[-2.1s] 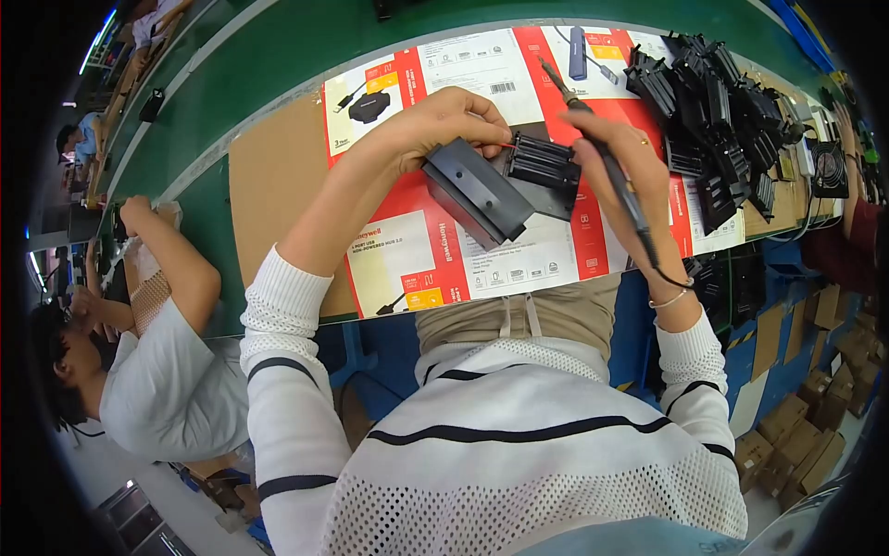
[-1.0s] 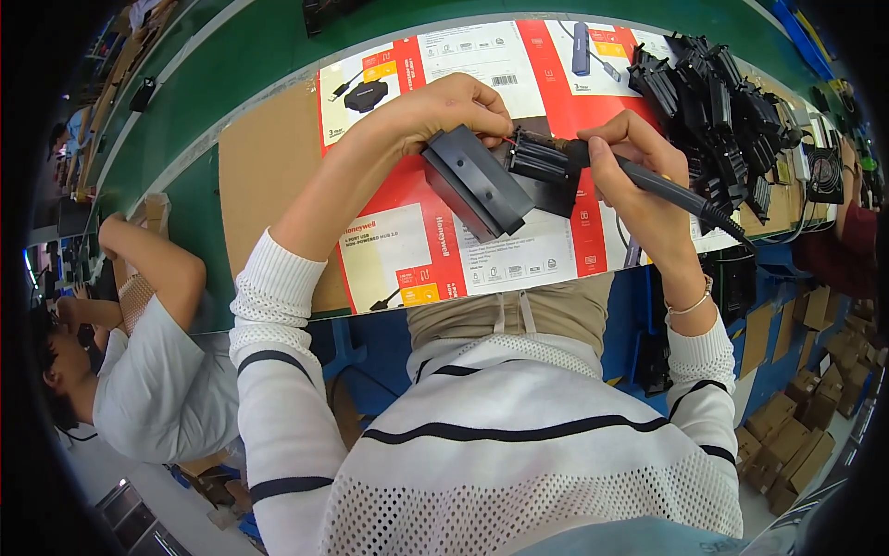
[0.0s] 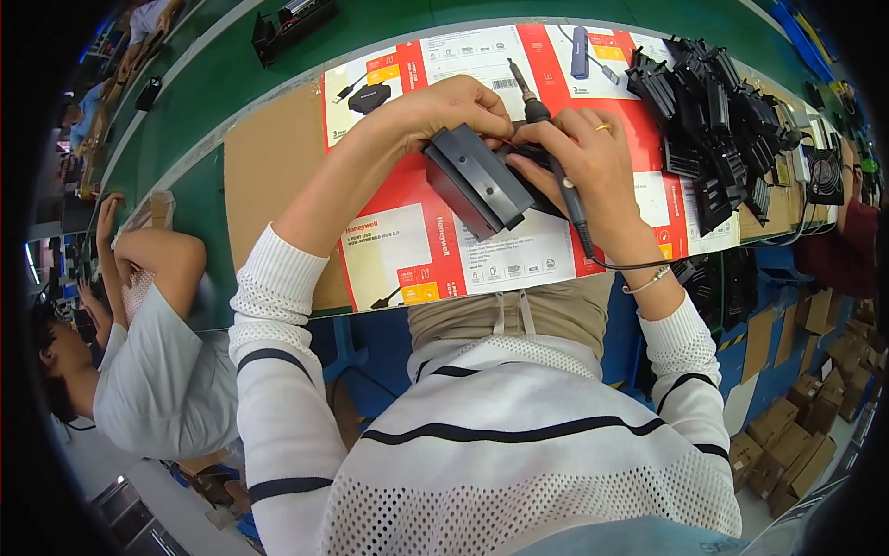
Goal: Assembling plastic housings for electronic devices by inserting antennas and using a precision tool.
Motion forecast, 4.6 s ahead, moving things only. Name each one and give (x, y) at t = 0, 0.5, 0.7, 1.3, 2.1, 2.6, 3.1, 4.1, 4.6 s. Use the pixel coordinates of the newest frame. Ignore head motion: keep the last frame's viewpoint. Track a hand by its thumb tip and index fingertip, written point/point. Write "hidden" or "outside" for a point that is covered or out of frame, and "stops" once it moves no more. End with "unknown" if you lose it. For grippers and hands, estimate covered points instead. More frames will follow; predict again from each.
soldering iron: (554, 158) (575, 158) (587, 167) (612, 166) (662, 230) (659, 227) (654, 236) (660, 231) (657, 210)
black plastic housing: (476, 179) (475, 193) (491, 192) (562, 198) (580, 199) (585, 198) (580, 202) (559, 58) outside
black ribbed battery holder: (539, 174) (536, 171) (539, 169) (566, 164) (566, 165) (566, 165) (566, 165) (559, 16) outside
left hand: (504, 135)/(500, 141) (519, 129)/(506, 131) (525, 144)/(511, 145) (560, 152)/(552, 138) (555, 150)/(542, 140) (556, 148)/(541, 139) (555, 151)/(541, 142) (495, 11)/(483, 10) (456, 15)/(455, 11)
right hand: (531, 151)/(532, 137) (546, 143)/(550, 132) (562, 155)/(564, 135) (573, 183)/(596, 130) (646, 210)/(641, 196) (640, 209)/(635, 197) (639, 216)/(636, 202) (648, 212)/(648, 194) (643, 187)/(643, 170)

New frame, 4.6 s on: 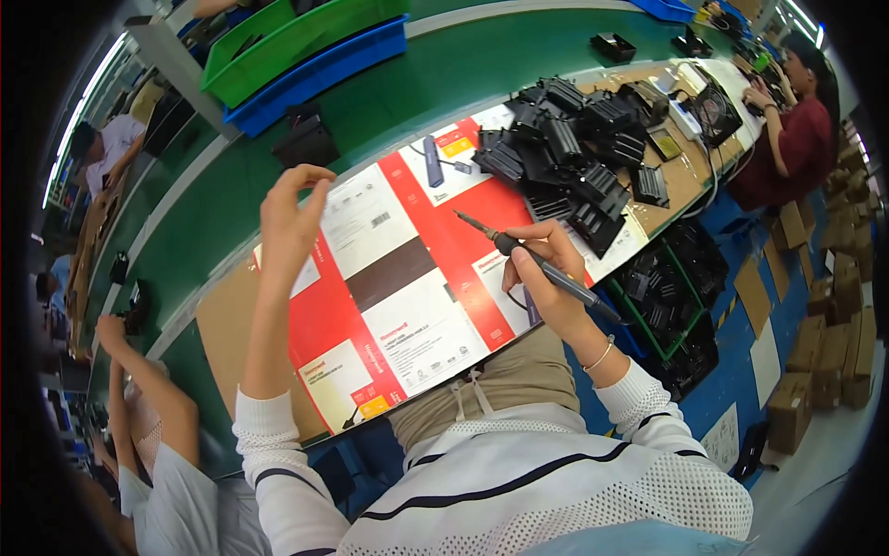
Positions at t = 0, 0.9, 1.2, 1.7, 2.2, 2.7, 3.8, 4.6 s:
soldering iron: (538, 265) (518, 259) (523, 269) (511, 270) (511, 273) (510, 271) (498, 259) (504, 261)
left hand: (323, 182)/(323, 177) (137, 378)/(117, 351) (124, 437)/(111, 418) (154, 335)/(154, 322) (153, 306)/(155, 301) (127, 327)/(130, 329) (170, 197)/(169, 183) unknown
right hand: (516, 254)/(511, 239) (495, 247)/(492, 232) (497, 261)/(495, 246) (476, 251)/(473, 237) (478, 253)/(477, 238) (480, 250)/(481, 238) (477, 243)/(478, 225) (479, 247)/(479, 230)

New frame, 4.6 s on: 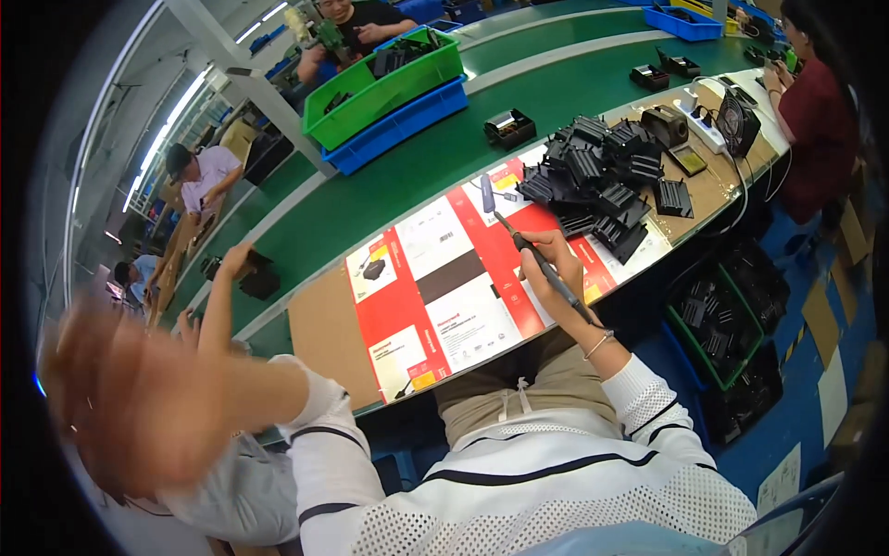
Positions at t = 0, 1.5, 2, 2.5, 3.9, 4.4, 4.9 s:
soldering iron: (543, 265) (518, 254) (467, 273) (467, 273) (469, 271) (472, 275) (507, 248)
black plastic housing: (510, 131) (429, 271) (430, 276) (428, 277) (421, 274) (421, 273) (407, 308)
right hand: (522, 253)/(524, 240) (511, 268)/(500, 238) (470, 290)/(444, 273) (467, 290)/(444, 271) (461, 287)/(450, 269) (461, 289)/(459, 276) (500, 263)/(483, 252)

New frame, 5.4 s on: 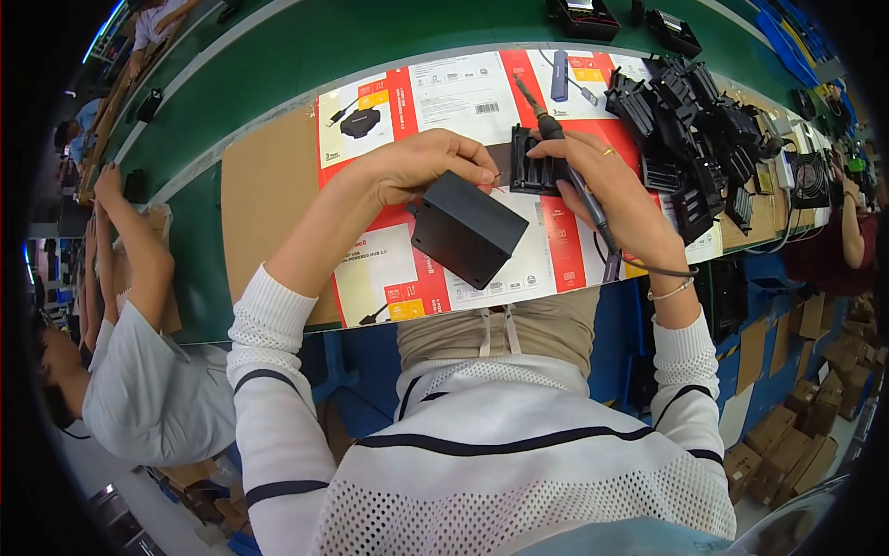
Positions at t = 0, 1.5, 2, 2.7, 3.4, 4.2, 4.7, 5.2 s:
soldering iron: (567, 167) (608, 179) (605, 177) (575, 183) (527, 173) (550, 159) (637, 219) (633, 227)
black ribbed battery holder: (539, 163) (526, 184) (526, 184) (526, 184) (518, 183) (510, 171) (542, 170) (542, 170)
left hand: (490, 179)/(492, 182) (485, 163)/(483, 171) (484, 164)/(484, 171) (485, 163)/(484, 169) (485, 159)/(484, 168) (465, 106)/(454, 105) (531, 155)/(520, 146) (530, 156)/(518, 147)
right hand: (562, 187)/(540, 155) (575, 165)/(565, 162) (566, 164)/(560, 161) (546, 172)/(543, 157) (506, 175)/(507, 161) (526, 160)/(528, 151) (617, 204)/(616, 184) (619, 210)/(610, 195)

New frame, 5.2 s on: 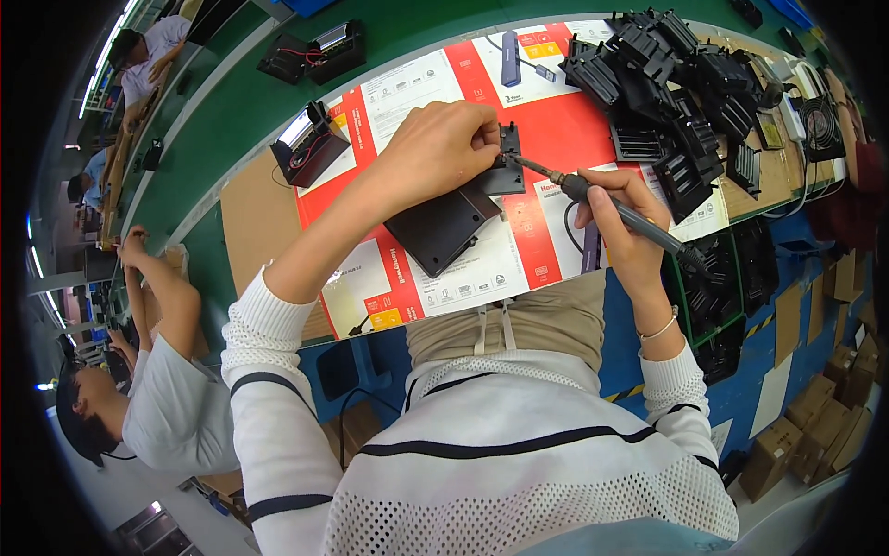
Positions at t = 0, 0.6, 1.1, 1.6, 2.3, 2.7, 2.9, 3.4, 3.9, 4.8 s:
soldering iron: (611, 208) (594, 223) (612, 219) (636, 202) (642, 213) (613, 189) (565, 183) (479, 125) (453, 140) (575, 192)
black plastic housing: (443, 227) (443, 227) (440, 231) (430, 34) (364, 19) stops
black ribbed battery holder: (504, 161) (504, 161) (500, 166) outside (330, 35) (330, 35) (330, 35) (330, 35) (330, 35) hidden
black plastic housing: (310, 145) (310, 145) (310, 145) (310, 145) (310, 145) (310, 145) (304, 148) (373, 158) (386, 163) (433, 241)
black ribbed battery holder: hidden hidden hidden (602, 70) (618, 27) (456, 183) (437, 199) stops
left hand: (488, 149)/(478, 142) (489, 151)/(479, 145) (487, 152)/(478, 145) outside (586, 17)/(578, 0) (443, 149)/(446, 130) (330, 174)/(323, 155) (386, 215)/(384, 187) (388, 157)/(389, 152) (453, 177)/(456, 181)
right hand: (592, 192)/(581, 176) (577, 208)/(576, 186) (599, 203)/(601, 179) (618, 193)/(620, 167) (626, 194)/(641, 174) (592, 173)/(577, 159) (544, 172)/(528, 162) (445, 130)/(443, 111) (431, 139)/(429, 128) (537, 179)/(536, 166)

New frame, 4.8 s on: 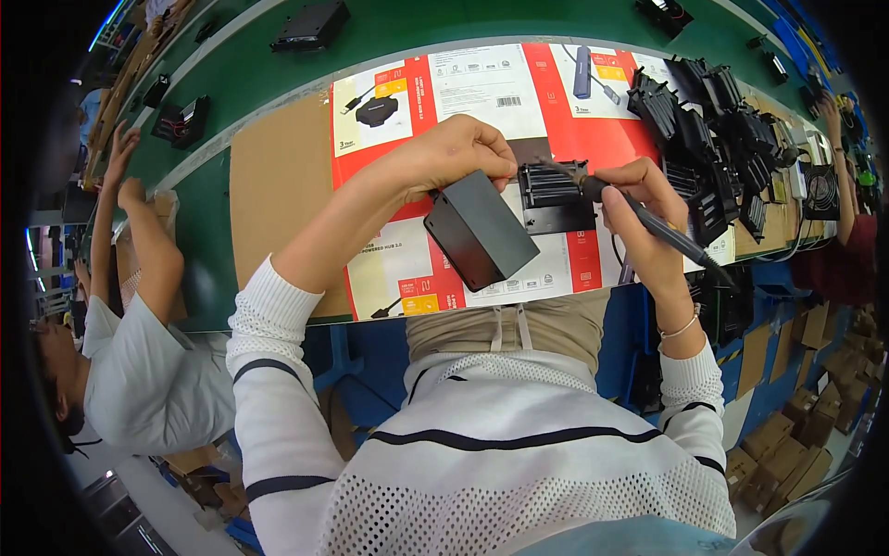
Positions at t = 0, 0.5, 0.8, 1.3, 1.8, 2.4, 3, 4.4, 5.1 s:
soldering iron: (633, 211) (629, 210) (630, 208) (631, 213) (519, 176) (497, 174) (541, 182) (667, 260) (639, 279)
black plastic housing: (481, 231) (482, 230) (484, 229) (482, 228) (428, 215) (423, 216) (475, 231) (514, 234) (514, 234)
black ribbed battery holder: (556, 195) (556, 195) (556, 195) (556, 195) hidden hidden (535, 205) (579, 198) (579, 198)
left hand: (513, 171)/(510, 176) (516, 169)/(510, 175) (518, 167)/(511, 175) (518, 169)/(510, 175) (484, 157)/(475, 170) (482, 150)/(474, 160) (503, 155)/(500, 175) (566, 184)/(557, 180) (565, 184)/(555, 182)
right hand: (603, 192)/(602, 180) (600, 193)/(596, 185) (598, 193)/(596, 184) (595, 193)/(595, 185) (507, 173)/(507, 159) (499, 171)/(500, 161) (534, 178)/(528, 166) (652, 235)/(648, 227) (633, 250)/(634, 237)

